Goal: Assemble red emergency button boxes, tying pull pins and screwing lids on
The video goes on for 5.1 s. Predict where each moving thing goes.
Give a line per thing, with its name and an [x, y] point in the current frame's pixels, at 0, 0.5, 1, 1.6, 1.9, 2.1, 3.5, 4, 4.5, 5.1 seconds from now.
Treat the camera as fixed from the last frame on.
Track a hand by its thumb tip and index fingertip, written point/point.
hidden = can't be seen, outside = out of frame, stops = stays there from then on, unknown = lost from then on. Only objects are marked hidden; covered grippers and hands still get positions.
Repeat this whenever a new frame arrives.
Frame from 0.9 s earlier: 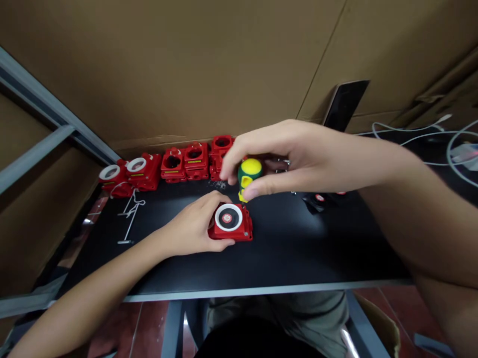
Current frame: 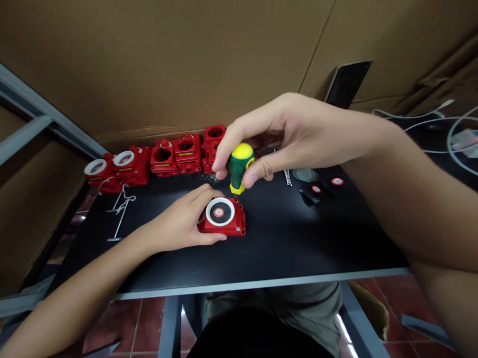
green and yellow screwdriver: [239, 170] [237, 171] [242, 173] [243, 170] [242, 169] [242, 170] hidden [244, 185] [239, 201] [238, 193]
red emergency button box: [223, 217] [223, 218] [223, 218] [223, 219] [222, 219] [221, 219] [220, 227] [207, 219] [192, 211] [208, 216]
left hand: [229, 239]/[226, 203] [228, 239]/[227, 206] [228, 239]/[226, 208] [229, 240]/[227, 205] [227, 238]/[227, 205] [227, 238]/[227, 205] [221, 252]/[229, 218] [211, 233]/[203, 183] [190, 228]/[204, 204] [194, 233]/[214, 200]
right hand: [235, 194]/[215, 174] [219, 206]/[235, 164] [234, 216]/[252, 158] [250, 194]/[231, 165] [232, 204]/[249, 146] [237, 201]/[234, 158] [233, 168]/[219, 118] [244, 190]/[256, 173] [243, 219]/[246, 211] [255, 202]/[246, 202]

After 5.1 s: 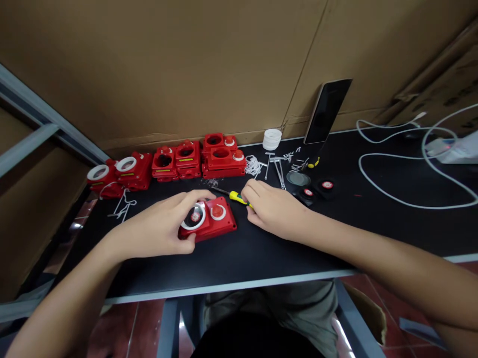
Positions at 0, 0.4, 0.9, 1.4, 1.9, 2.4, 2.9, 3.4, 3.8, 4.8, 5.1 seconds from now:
red emergency button box: [208, 219] [222, 225] [225, 223] [227, 224] [228, 225] [227, 225] [227, 225] [227, 225] [228, 225] [224, 226] [225, 227]
small metal screw: hidden hidden hidden hidden hidden hidden [302, 160] [312, 149] [256, 187] [242, 206] [241, 209]
left hand: [195, 235]/[214, 203] [220, 243]/[231, 211] [222, 240]/[231, 208] [222, 240]/[232, 208] [222, 241]/[232, 208] [223, 241]/[232, 209] [222, 241]/[232, 209] [222, 240]/[232, 209] [226, 244]/[231, 207] [225, 240]/[230, 213] [223, 241]/[229, 214]
right hand: [252, 206]/[244, 205] [252, 184]/[259, 187] [312, 148]/[305, 153] [312, 154]/[304, 159] [311, 154]/[305, 160] [309, 155]/[304, 161] [308, 158]/[302, 162] [313, 151]/[311, 153] [261, 187]/[257, 190] [246, 208]/[243, 208] [244, 212]/[243, 214]

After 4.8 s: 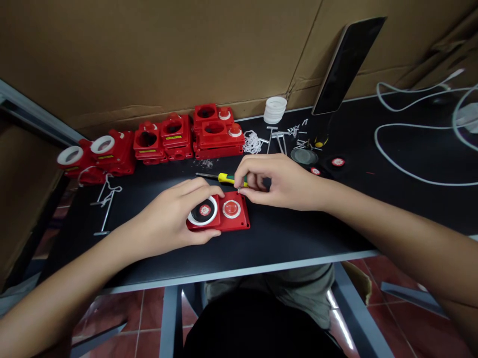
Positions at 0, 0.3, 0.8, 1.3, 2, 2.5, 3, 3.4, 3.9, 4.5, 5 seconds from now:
green and yellow screwdriver: [227, 179] [227, 179] [227, 179] [227, 181] [257, 147] [228, 88] [242, 124] [241, 130] [238, 137] hidden [201, 149]
red emergency button box: [218, 213] [219, 214] [219, 213] [218, 214] [220, 216] [213, 203] [217, 209] stops
left hand: [219, 227]/[224, 198] [218, 228]/[224, 199] [220, 231]/[225, 200] [220, 235]/[224, 198] [220, 231]/[231, 206] [212, 216]/[221, 191] [217, 223]/[226, 200] stops
right hand: [243, 192]/[239, 193] [240, 197]/[239, 199] [249, 194]/[243, 201] [250, 178]/[239, 179] [256, 140]/[259, 142] unknown

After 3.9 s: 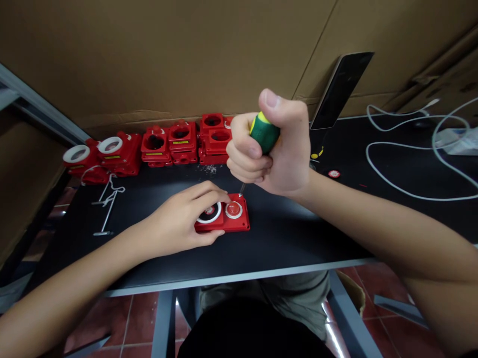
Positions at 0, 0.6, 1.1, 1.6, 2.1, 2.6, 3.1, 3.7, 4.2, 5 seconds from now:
green and yellow screwdriver: [258, 145] [247, 170] [233, 152] [248, 149] [249, 145] [251, 144] [256, 147] [248, 148] [248, 149] [252, 151]
right hand: [247, 59]/[257, 152] [232, 135]/[256, 187] [227, 113]/[229, 143] [231, 175]/[253, 134] [219, 118]/[228, 130] [271, 26]/[230, 137] unknown

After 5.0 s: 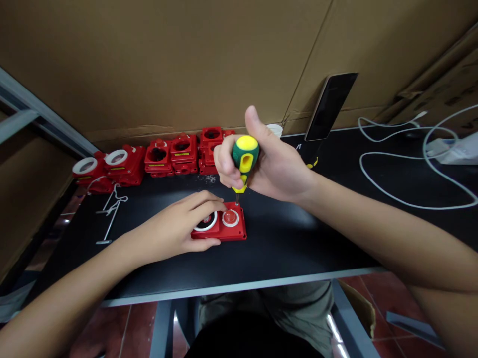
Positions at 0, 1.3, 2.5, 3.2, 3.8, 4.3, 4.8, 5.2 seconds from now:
right hand: [251, 83]/[227, 173] [285, 81]/[233, 178] [281, 135]/[232, 164] [263, 99]/[231, 166] [242, 92]/[227, 179] [273, 102]/[233, 182] [253, 129]/[228, 159] [269, 99]/[228, 181]

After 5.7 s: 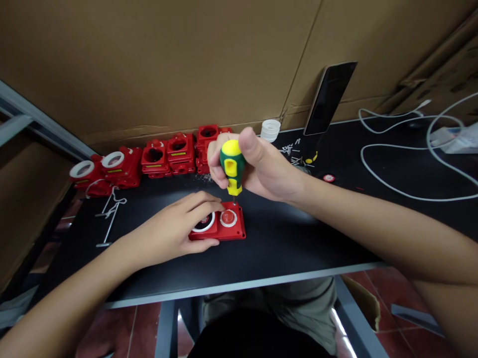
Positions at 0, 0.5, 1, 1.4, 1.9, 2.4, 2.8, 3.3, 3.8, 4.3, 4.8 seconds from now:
green and yellow screwdriver: [234, 169] [237, 165] [236, 171] [234, 170] [238, 171] [245, 172] [246, 173] [247, 172] [252, 173] [256, 174] [250, 172]
red emergency button box: [217, 221] [216, 221] [216, 222] [216, 222] [217, 224] [218, 227] [218, 227] [218, 227] [221, 228] [227, 231] [226, 230]
small metal screw: [235, 205] [234, 205] [235, 205] [234, 206] [237, 208] [240, 212] [239, 212] [240, 211] [241, 211] [243, 211] [240, 208]
left hand: [216, 238]/[225, 214] [216, 238]/[225, 214] [217, 239]/[225, 215] [216, 239]/[224, 215] [216, 241]/[226, 218] [216, 242]/[228, 220] [216, 243]/[229, 219] [215, 242]/[228, 220] [216, 241]/[229, 219] [224, 245]/[232, 219] [220, 244]/[228, 220]
right hand: [238, 127]/[218, 169] [261, 79]/[214, 174] [261, 110]/[222, 176] [236, 136]/[222, 167] [216, 166]/[239, 158] [225, 194]/[244, 154] [205, 194]/[247, 153] [198, 200]/[248, 150] unknown

